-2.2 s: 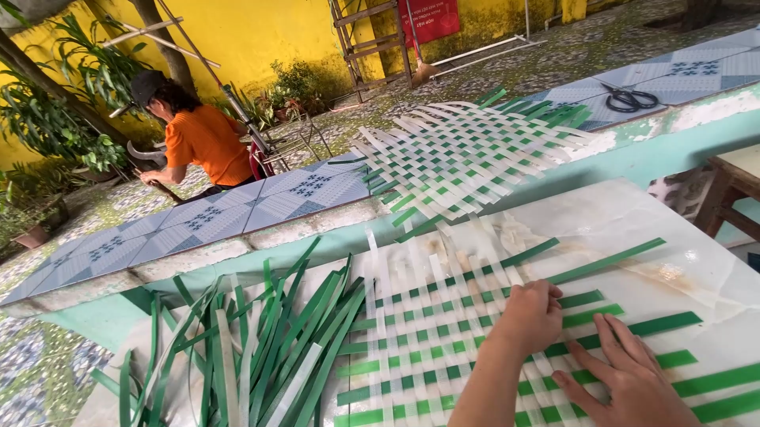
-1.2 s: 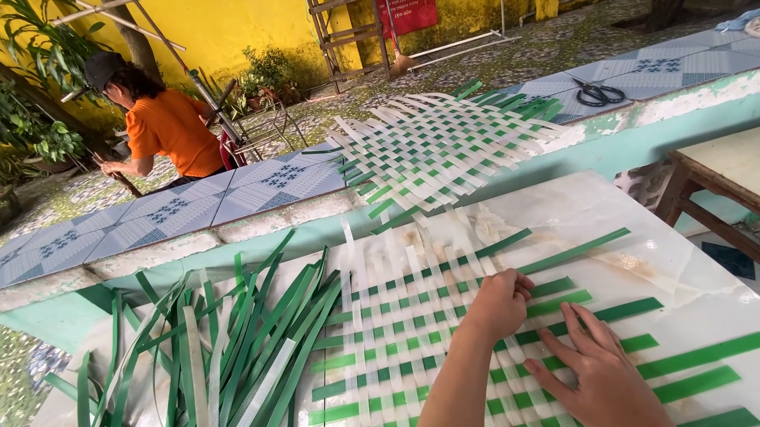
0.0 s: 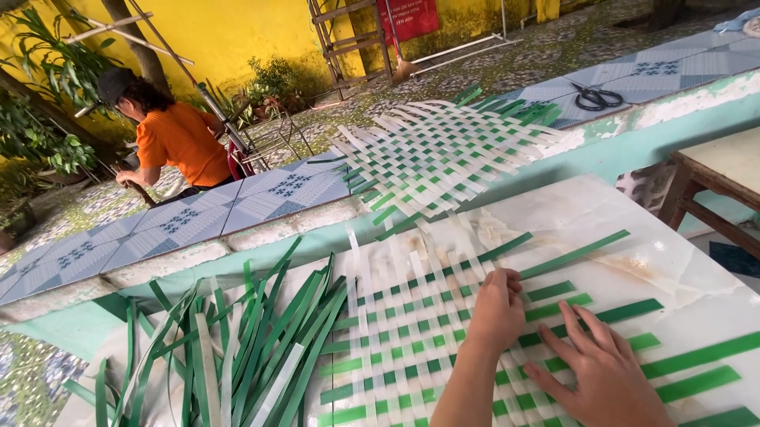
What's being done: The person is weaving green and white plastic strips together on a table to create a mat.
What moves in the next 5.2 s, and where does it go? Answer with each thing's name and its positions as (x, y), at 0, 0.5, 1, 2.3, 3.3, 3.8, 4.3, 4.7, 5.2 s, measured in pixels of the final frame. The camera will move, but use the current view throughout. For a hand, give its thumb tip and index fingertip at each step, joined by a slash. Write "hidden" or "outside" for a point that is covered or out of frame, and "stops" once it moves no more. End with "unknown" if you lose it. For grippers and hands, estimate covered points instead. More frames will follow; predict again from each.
left hand: (508, 294)/(517, 281) (507, 301)/(515, 275) (511, 298)/(516, 280) (523, 303)/(522, 295) (526, 296)/(524, 295) (523, 293)/(515, 289) (457, 280)/(439, 268) (450, 290)/(423, 277) (457, 289)/(423, 274)
right hand: (530, 366)/(538, 335) (529, 363)/(535, 328) (529, 361)/(534, 328) (533, 359)/(540, 330) (536, 361)/(543, 346) (535, 362)/(543, 334) (535, 364)/(538, 334) (538, 366)/(539, 335) (542, 318)/(543, 299)

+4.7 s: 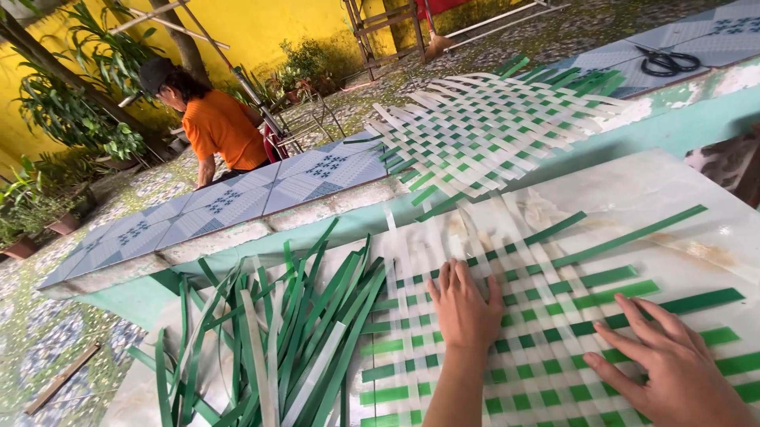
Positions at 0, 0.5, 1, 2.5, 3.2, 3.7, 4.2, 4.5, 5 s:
left hand: (492, 278)/(463, 263) (501, 277)/(463, 259) (505, 281)/(465, 259) (495, 277)/(476, 265) (489, 277)/(474, 269) (488, 276)/(474, 271) (488, 276)/(477, 274) stops
right hand: (591, 361)/(592, 327) (600, 311)/(601, 290) (535, 250)/(566, 269) (560, 247)/(559, 256) (543, 245)/(559, 267) (547, 240)/(559, 248) (546, 228)/(554, 240) (551, 234)/(558, 237) (574, 260)/(602, 279)

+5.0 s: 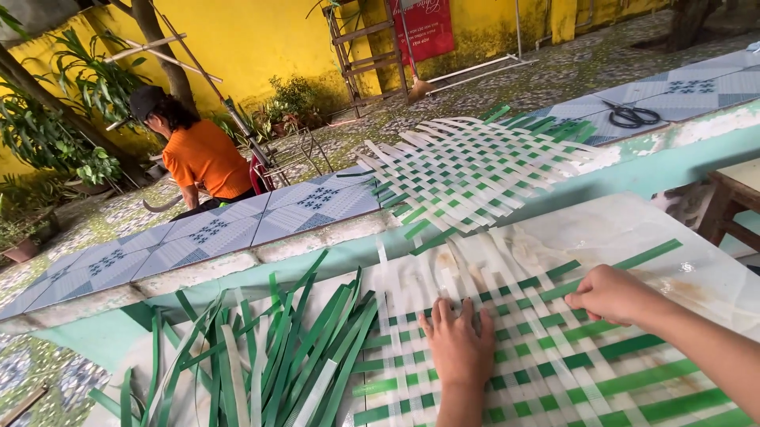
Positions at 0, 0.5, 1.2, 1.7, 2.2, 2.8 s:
right hand: (565, 298)/(594, 317) (556, 302)/(579, 321) (624, 356)/(624, 372) (611, 342)/(616, 359) (569, 316)/(569, 303) (532, 324)/(554, 280)

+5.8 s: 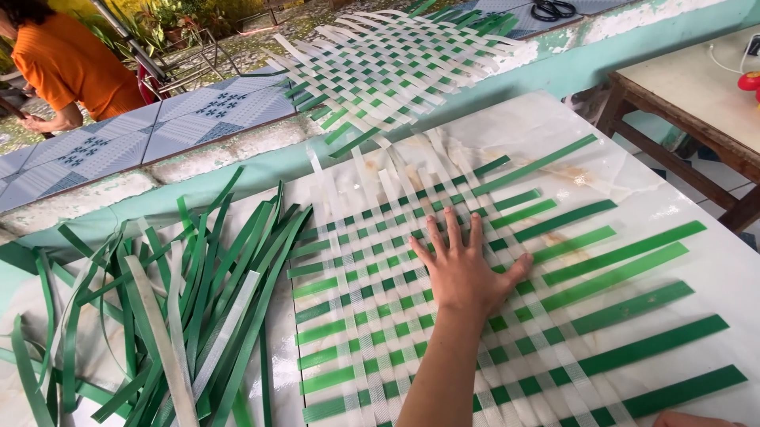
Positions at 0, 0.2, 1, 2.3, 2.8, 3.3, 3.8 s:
green and white woven strip mat: (427, 282) (427, 282) (427, 282) (431, 285) (431, 284) (430, 281) (443, 287)
left hand: (533, 257)/(478, 217) (536, 262)/(478, 216) (507, 252)/(478, 217) (296, 305)/(311, 309) (302, 298)/(330, 315) (288, 306)/(322, 310) (391, 353)/(350, 321)

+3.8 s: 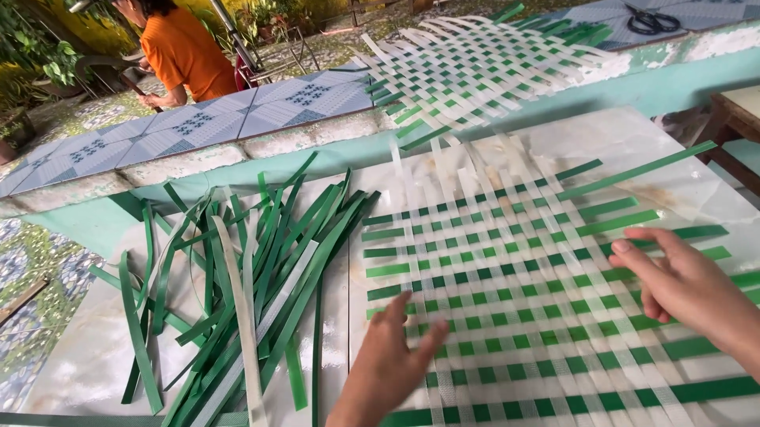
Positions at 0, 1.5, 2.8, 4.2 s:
left hand: (447, 321)/(408, 291) (511, 379)/(499, 365) outside/(510, 373) outside/(504, 367)
right hand: (615, 247)/(620, 240) (539, 381)/(532, 359) outside/(541, 341) (595, 421)/(535, 343)

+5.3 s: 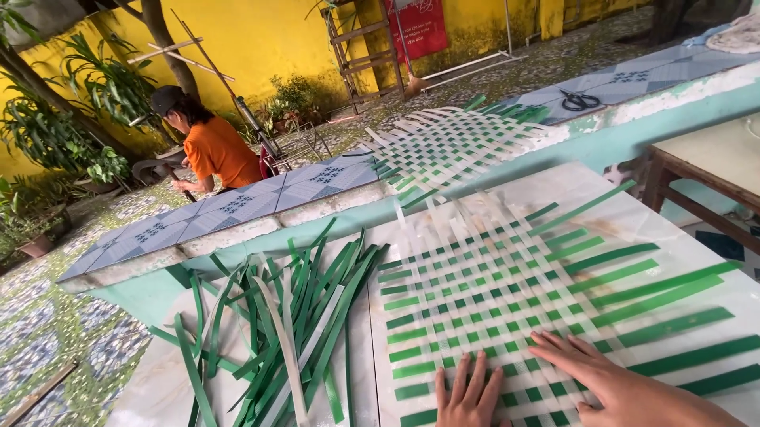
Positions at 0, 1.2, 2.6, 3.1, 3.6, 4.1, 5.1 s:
left hand: (517, 414)/(500, 370) (513, 423)/(506, 369) (503, 368)/(489, 339) (466, 268)/(444, 252) (468, 274)/(444, 259) stops
right hand: (568, 407)/(523, 346) (580, 407)/(528, 342) (558, 344)/(536, 311) (485, 262)/(491, 231) (484, 269)/(505, 232) (490, 267)/(507, 238) (490, 268)/(503, 240)

